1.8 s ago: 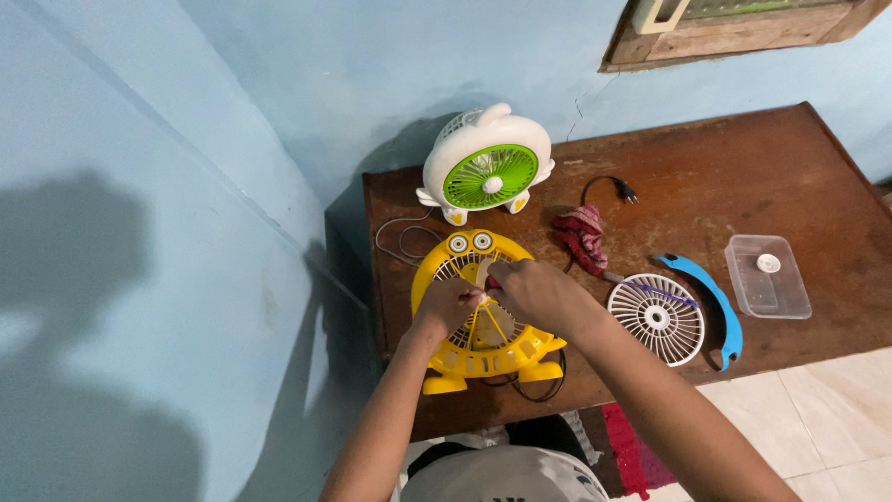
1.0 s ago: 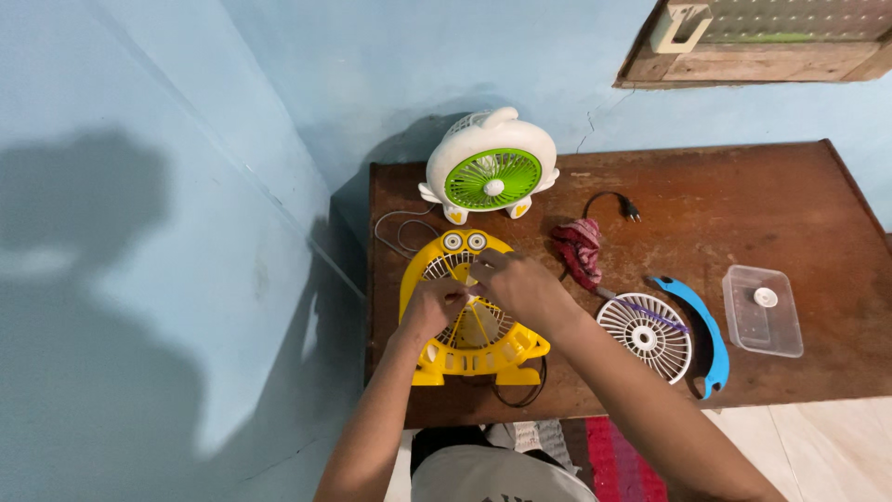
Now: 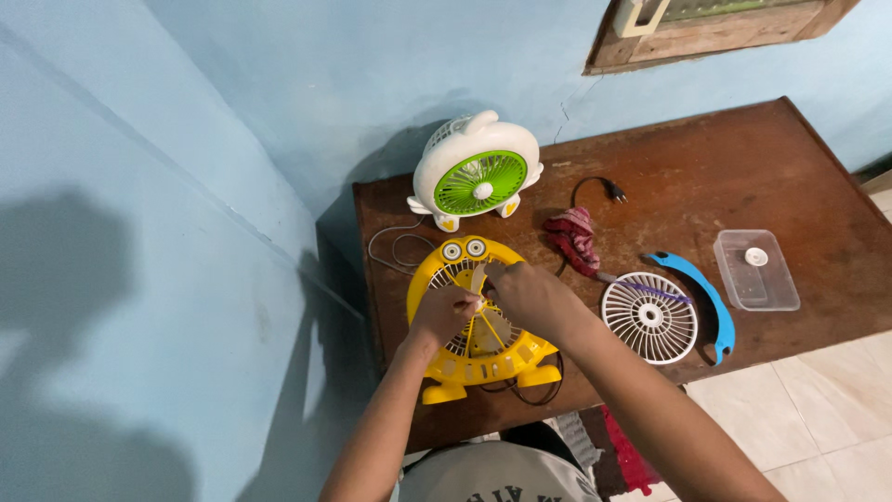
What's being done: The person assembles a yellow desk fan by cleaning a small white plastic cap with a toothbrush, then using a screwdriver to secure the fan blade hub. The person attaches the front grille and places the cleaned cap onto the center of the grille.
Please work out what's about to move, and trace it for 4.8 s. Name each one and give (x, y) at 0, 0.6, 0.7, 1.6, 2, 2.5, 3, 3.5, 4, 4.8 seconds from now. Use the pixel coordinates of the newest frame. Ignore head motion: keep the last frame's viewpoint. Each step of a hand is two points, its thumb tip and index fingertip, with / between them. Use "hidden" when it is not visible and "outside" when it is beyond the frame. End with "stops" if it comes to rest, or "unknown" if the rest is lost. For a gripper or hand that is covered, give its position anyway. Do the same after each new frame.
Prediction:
left hand: (479, 302)/(480, 299) (495, 305)/(495, 278) (498, 300)/(499, 275) (498, 291)/(495, 264) (504, 291)/(510, 265) (508, 293)/(508, 275) (517, 298)/(518, 277) (514, 295)/(521, 272) (516, 290)/(517, 272) (510, 292)/(511, 275)
right hand: (489, 298)/(500, 285) (477, 281)/(512, 288) (476, 281)/(514, 286) (501, 291)/(511, 277) (495, 296)/(495, 286) (493, 299)/(499, 278) (501, 301)/(505, 284) stops

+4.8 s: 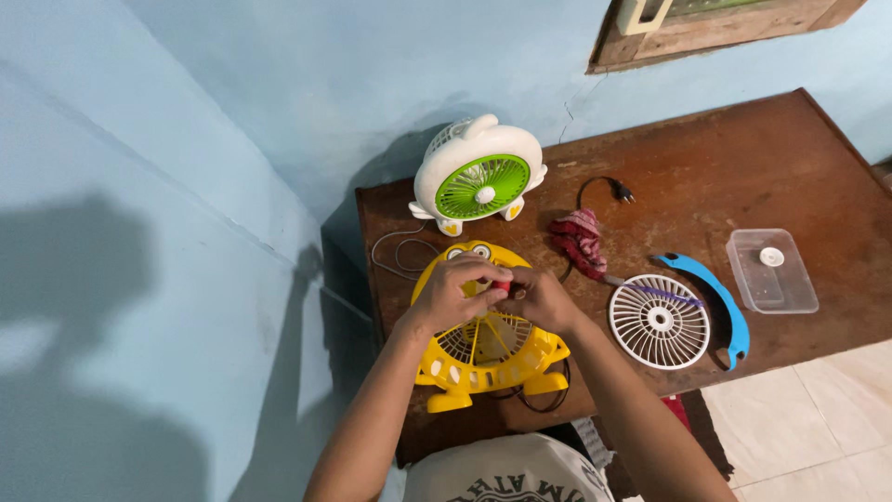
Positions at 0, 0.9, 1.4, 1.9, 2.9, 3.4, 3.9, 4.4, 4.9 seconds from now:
left hand: (504, 296)/(505, 279) (507, 302)/(510, 282) (509, 298)/(515, 288) (498, 292)/(507, 281) (455, 318)/(463, 302) (477, 316)/(476, 300) (483, 310)/(480, 304) stops
right hand: (500, 308)/(497, 287) (495, 305)/(499, 289) (501, 312)/(494, 289) (492, 302)/(492, 282) (491, 301)/(498, 269) (492, 302)/(484, 277) (491, 308)/(489, 286) (479, 301)/(495, 284) (497, 287)/(514, 279)

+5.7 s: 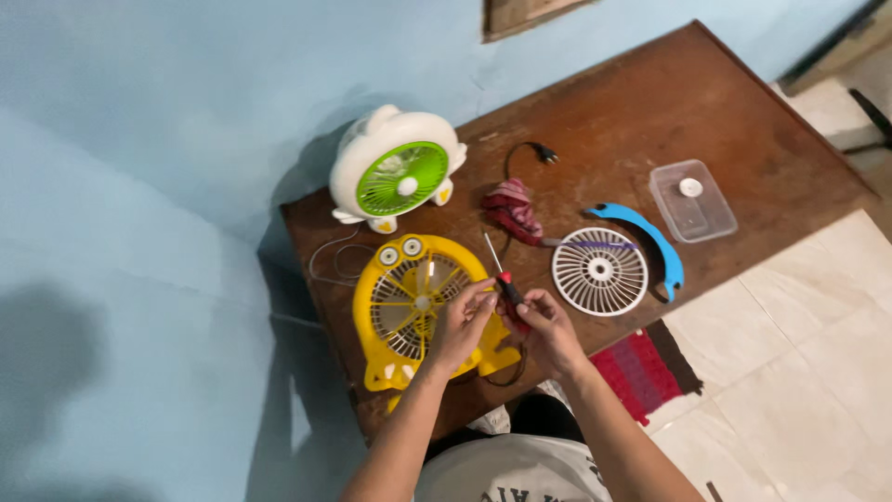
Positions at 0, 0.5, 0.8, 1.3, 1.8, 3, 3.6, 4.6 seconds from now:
red and black screwdriver: (507, 286) (603, 287) (656, 251) (632, 236) (625, 228) (629, 235) stops
white round fan grille: (599, 271) (599, 271) (585, 270) (579, 269) (575, 266) (580, 262) (577, 265) (569, 271)
purple toothbrush: (592, 244) (592, 244) (592, 244) (592, 244) (592, 244) (592, 244) (575, 233) (591, 231)
left hand: (494, 301)/(493, 284) (579, 293)/(571, 280) (578, 292)/(546, 262) (571, 290)/(537, 261) (563, 285)/(543, 265) (618, 268)/(616, 253) (585, 287)/(549, 257) (543, 280)/(521, 261)
right hand: (524, 309)/(527, 301) (609, 311)/(609, 290) (654, 276)/(660, 259) (637, 259)/(638, 240) (634, 252)/(631, 236) (654, 260)/(665, 245) (605, 255)/(597, 234) (615, 260)/(610, 252)

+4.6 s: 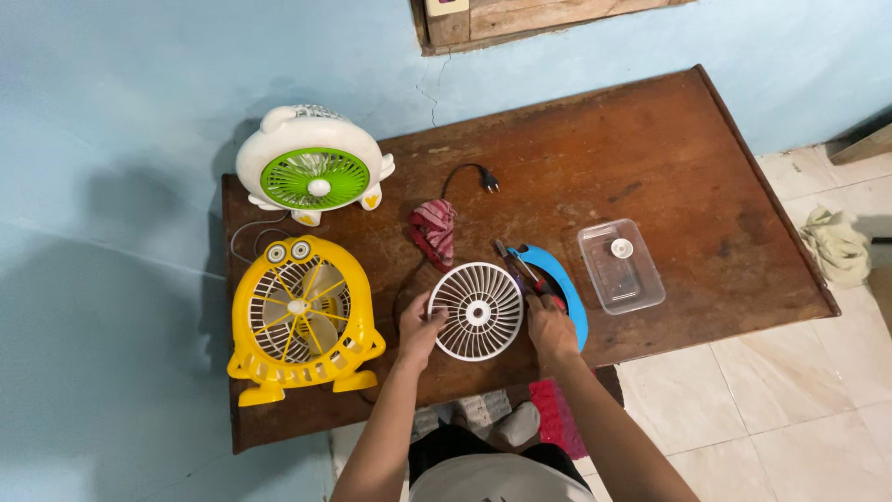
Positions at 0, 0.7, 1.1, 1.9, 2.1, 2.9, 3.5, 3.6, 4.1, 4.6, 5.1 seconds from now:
white round fan grille: (475, 311) (477, 312) (415, 329) (301, 313) (300, 307) (297, 304) (300, 304) (298, 304) (294, 307) (320, 297) (320, 297)
left hand: (447, 313)/(434, 287) (440, 335)/(433, 319) (367, 352)/(355, 331) (251, 321)/(260, 323) (254, 315)/(263, 316) (257, 316)/(253, 301) (301, 335)/(286, 283) (301, 333)/(284, 285) (287, 356)/(261, 322) (291, 340)/(261, 305) (273, 339)/(261, 316)
right hand: (532, 311)/(531, 302) (523, 287)/(531, 267) (466, 316)/(461, 302) (351, 291)/(359, 281) (348, 287)/(359, 281) (343, 303)/(350, 282) (316, 338)/(320, 288) (315, 338)/(320, 286) (334, 337)/(334, 292) (359, 314)/(394, 275) (401, 316)/(423, 289)

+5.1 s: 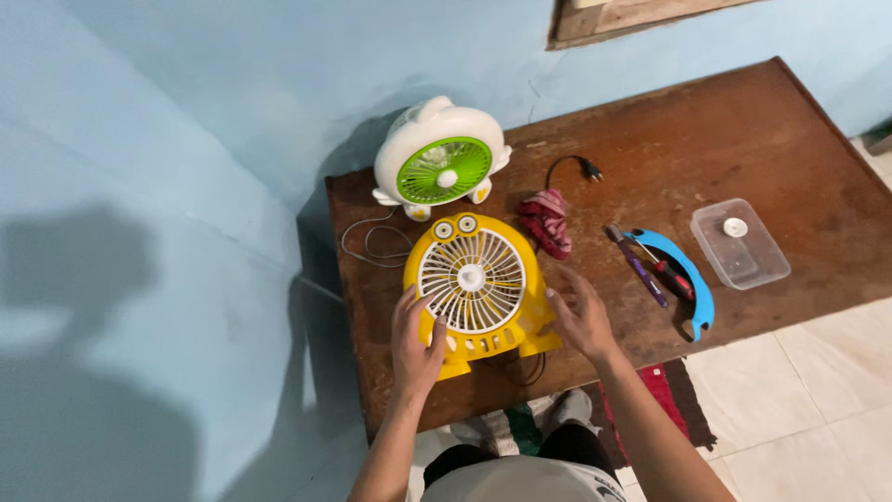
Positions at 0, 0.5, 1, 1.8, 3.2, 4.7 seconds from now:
purple toothbrush: (638, 268) (638, 268) (638, 268) (638, 268) (619, 252) (575, 357)
small white plastic cap: (734, 227) (734, 227) (734, 227) (748, 218) (575, 249) (547, 375)
left hand: (441, 319)/(428, 296) (632, 276)/(638, 269) (723, 226)/(728, 221) (747, 220)/(744, 202) (565, 256)/(566, 232) (548, 391)/(530, 361)
right hand: (550, 294)/(562, 269) (700, 281)/(701, 268) (748, 238)/(748, 216) (764, 217)/(757, 210) (637, 277)/(625, 273) (612, 358)/(595, 346)

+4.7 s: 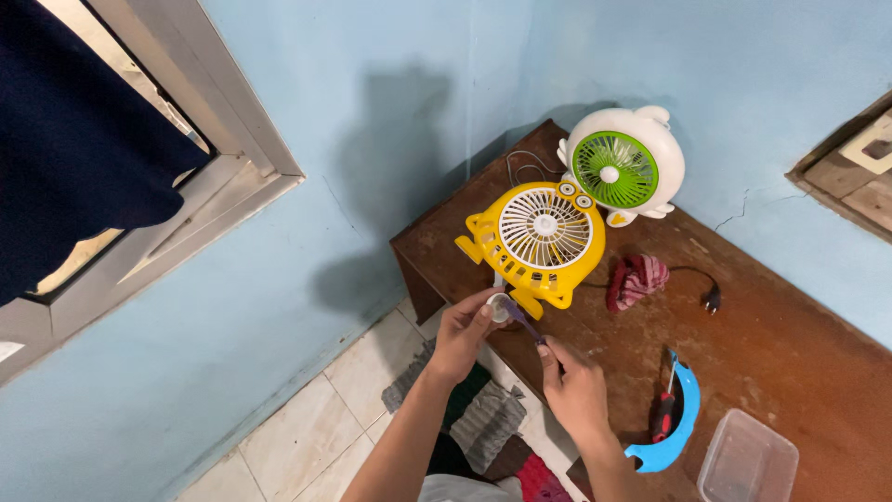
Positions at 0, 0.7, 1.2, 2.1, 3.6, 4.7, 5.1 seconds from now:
purple toothbrush: (525, 322) (505, 315) (521, 308) (508, 318) (515, 327) (529, 343) (537, 348)
small white plastic cap: (499, 308) (480, 291) (479, 292) (484, 292) (490, 303) (509, 305) (515, 312)
left hand: (489, 308)/(502, 293) (468, 291)/(484, 276) (467, 293)/(482, 274) (472, 298)/(489, 278) (476, 298)/(498, 289) (504, 312)/(515, 294) (507, 316)/(522, 303)
right hand: (542, 350)/(543, 338) (524, 337)/(528, 326) (532, 335)/(537, 325) (527, 348)/(533, 337) (538, 351)/(543, 340) (547, 369)/(545, 367) (549, 371)/(547, 370)

